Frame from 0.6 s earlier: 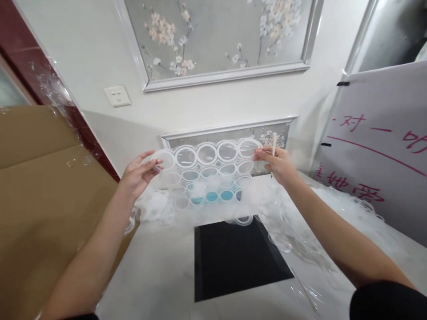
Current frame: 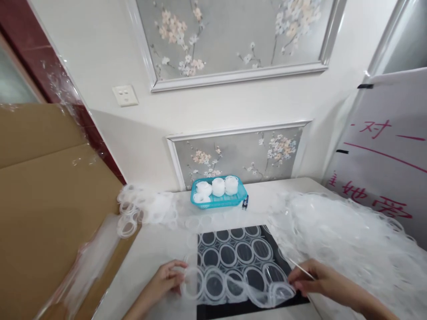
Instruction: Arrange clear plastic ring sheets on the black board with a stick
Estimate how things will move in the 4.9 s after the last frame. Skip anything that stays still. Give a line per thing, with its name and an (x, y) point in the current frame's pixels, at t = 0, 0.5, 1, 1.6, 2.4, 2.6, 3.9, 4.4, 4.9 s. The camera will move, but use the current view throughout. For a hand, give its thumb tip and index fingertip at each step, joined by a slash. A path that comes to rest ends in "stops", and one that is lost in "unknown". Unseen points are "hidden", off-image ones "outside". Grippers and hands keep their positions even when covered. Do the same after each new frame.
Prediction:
clear plastic ring sheet: (230, 258) (231, 259) (226, 244) (229, 248) (231, 260) (232, 261) (236, 244) stops
flat white stick: (302, 269) (248, 209) (251, 204) (272, 264) (256, 207) (254, 203) (232, 268) (222, 265) (216, 295)
left hand: (186, 276)/(187, 270) (191, 221)/(190, 222) (191, 212)/(190, 211) (196, 282)/(200, 274) (197, 215)/(196, 216) (197, 216)/(197, 217) outside/(222, 312) outside/(216, 310) outside/(217, 306)
right hand: (294, 284)/(292, 290) (246, 218)/(249, 221) (248, 211)/(252, 212) (275, 276)/(273, 270) (252, 213)/(254, 218) (253, 208)/(252, 211) (213, 273)/(213, 272) (214, 281)/(217, 286) (217, 296)/(213, 302)

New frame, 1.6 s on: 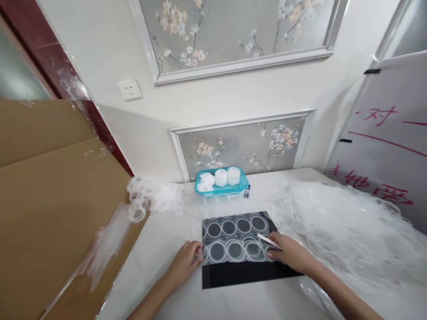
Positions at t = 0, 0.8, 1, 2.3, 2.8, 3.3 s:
clear plastic ring sheet: (230, 231) (233, 243) (233, 243) (236, 227) stops
flat white stick: (269, 241) (256, 194) (254, 190) (235, 243) (227, 242) (223, 266)
left hand: (200, 258)/(204, 252) (200, 202)/(200, 203) (200, 203)/(200, 204) (220, 293)/(224, 282) (221, 293)/(218, 280) (220, 289)/(219, 277)
right hand: (272, 252)/(270, 248) (252, 200)/(254, 204) (253, 195)/(252, 198) (215, 249)/(215, 250) (217, 257)/(219, 261) (219, 268)/(216, 273)

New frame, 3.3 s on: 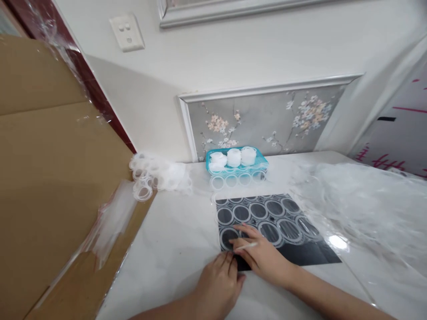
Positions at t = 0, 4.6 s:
flat white stick: (246, 247) (373, 250)
left hand: (244, 271)/(240, 258) (265, 274)/(263, 262)
right hand: (241, 250)/(236, 255) (318, 228)/(301, 240)

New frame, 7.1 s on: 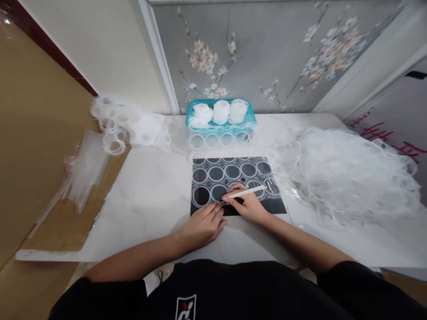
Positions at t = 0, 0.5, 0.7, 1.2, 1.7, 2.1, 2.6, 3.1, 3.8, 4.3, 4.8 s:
flat white stick: (245, 192) (263, 186) (271, 183) (257, 189) (255, 191) (279, 186) (278, 188) (264, 211) (274, 187) (282, 185) (297, 183)
left hand: (225, 222)/(225, 210) (222, 218)/(224, 213) (228, 224)/(228, 213) (240, 227)/(237, 208) (239, 225)/(240, 207) (251, 224)/(250, 207) (258, 223)/(254, 203) (259, 225)/(256, 204) (256, 224)/(254, 204) (255, 224)/(254, 203) (274, 222)/(269, 198)
right hand: (226, 198)/(223, 197) (242, 171)/(232, 169) (247, 178)/(241, 178) (241, 195)/(234, 195) (252, 181)/(243, 178) (262, 190)/(254, 190) (260, 190)/(253, 191) (261, 192)/(252, 188) (260, 190)/(253, 191) (277, 178)/(268, 173) (275, 186)/(266, 185)

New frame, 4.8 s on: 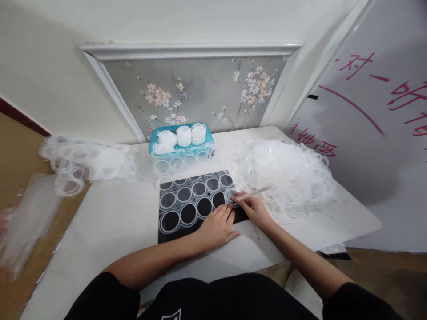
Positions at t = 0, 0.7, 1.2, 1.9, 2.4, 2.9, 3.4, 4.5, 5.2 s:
flat white stick: (253, 193) (244, 200) (269, 151) (241, 172) (243, 182) (254, 193) (241, 222) (278, 163) (261, 194)
left hand: (241, 235)/(235, 212) (241, 234)/(235, 212) (240, 239)/(236, 219) (247, 233)/(239, 209) (234, 228)/(229, 205) (238, 234)/(234, 210) (240, 238)/(233, 208) (235, 222)/(234, 212) (236, 180)/(235, 181)
right hand: (236, 200)/(231, 200) (242, 190)/(237, 186) (266, 159)/(268, 161) (227, 180)/(225, 182) (231, 189)/(229, 190) (237, 198)/(234, 202) (238, 208)/(229, 206) (253, 169)/(250, 174) (243, 200)/(239, 203)

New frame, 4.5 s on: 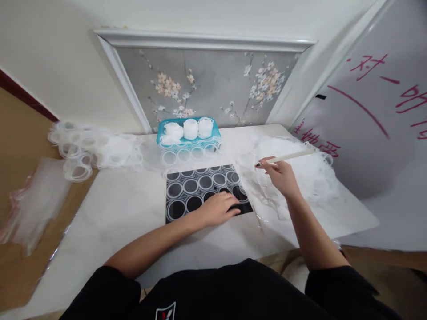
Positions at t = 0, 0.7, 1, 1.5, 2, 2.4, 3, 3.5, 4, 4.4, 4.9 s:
flat white stick: (286, 157) (266, 187) (264, 187) (270, 189) (246, 194) (245, 196) (269, 163) (243, 195) (242, 197) (239, 216) (269, 165)
left hand: (240, 211)/(240, 203) (241, 174)/(240, 175) (229, 168)/(228, 170) (211, 164)/(212, 163) (232, 242)/(227, 214) (233, 240)/(227, 212) (233, 249)/(228, 212) (233, 248)/(228, 212) (232, 249)/(228, 211) (232, 250)/(229, 210) (229, 241)/(228, 211)
right hand: (261, 162)/(257, 167) (248, 192)/(244, 195) (248, 194)/(246, 201) (246, 191)/(242, 191) (230, 200)/(227, 202) (229, 200)/(227, 202) (252, 166)/(246, 165) (228, 201)/(226, 202) (228, 202)/(226, 202) (228, 210)/(222, 208) (247, 162)/(243, 164)

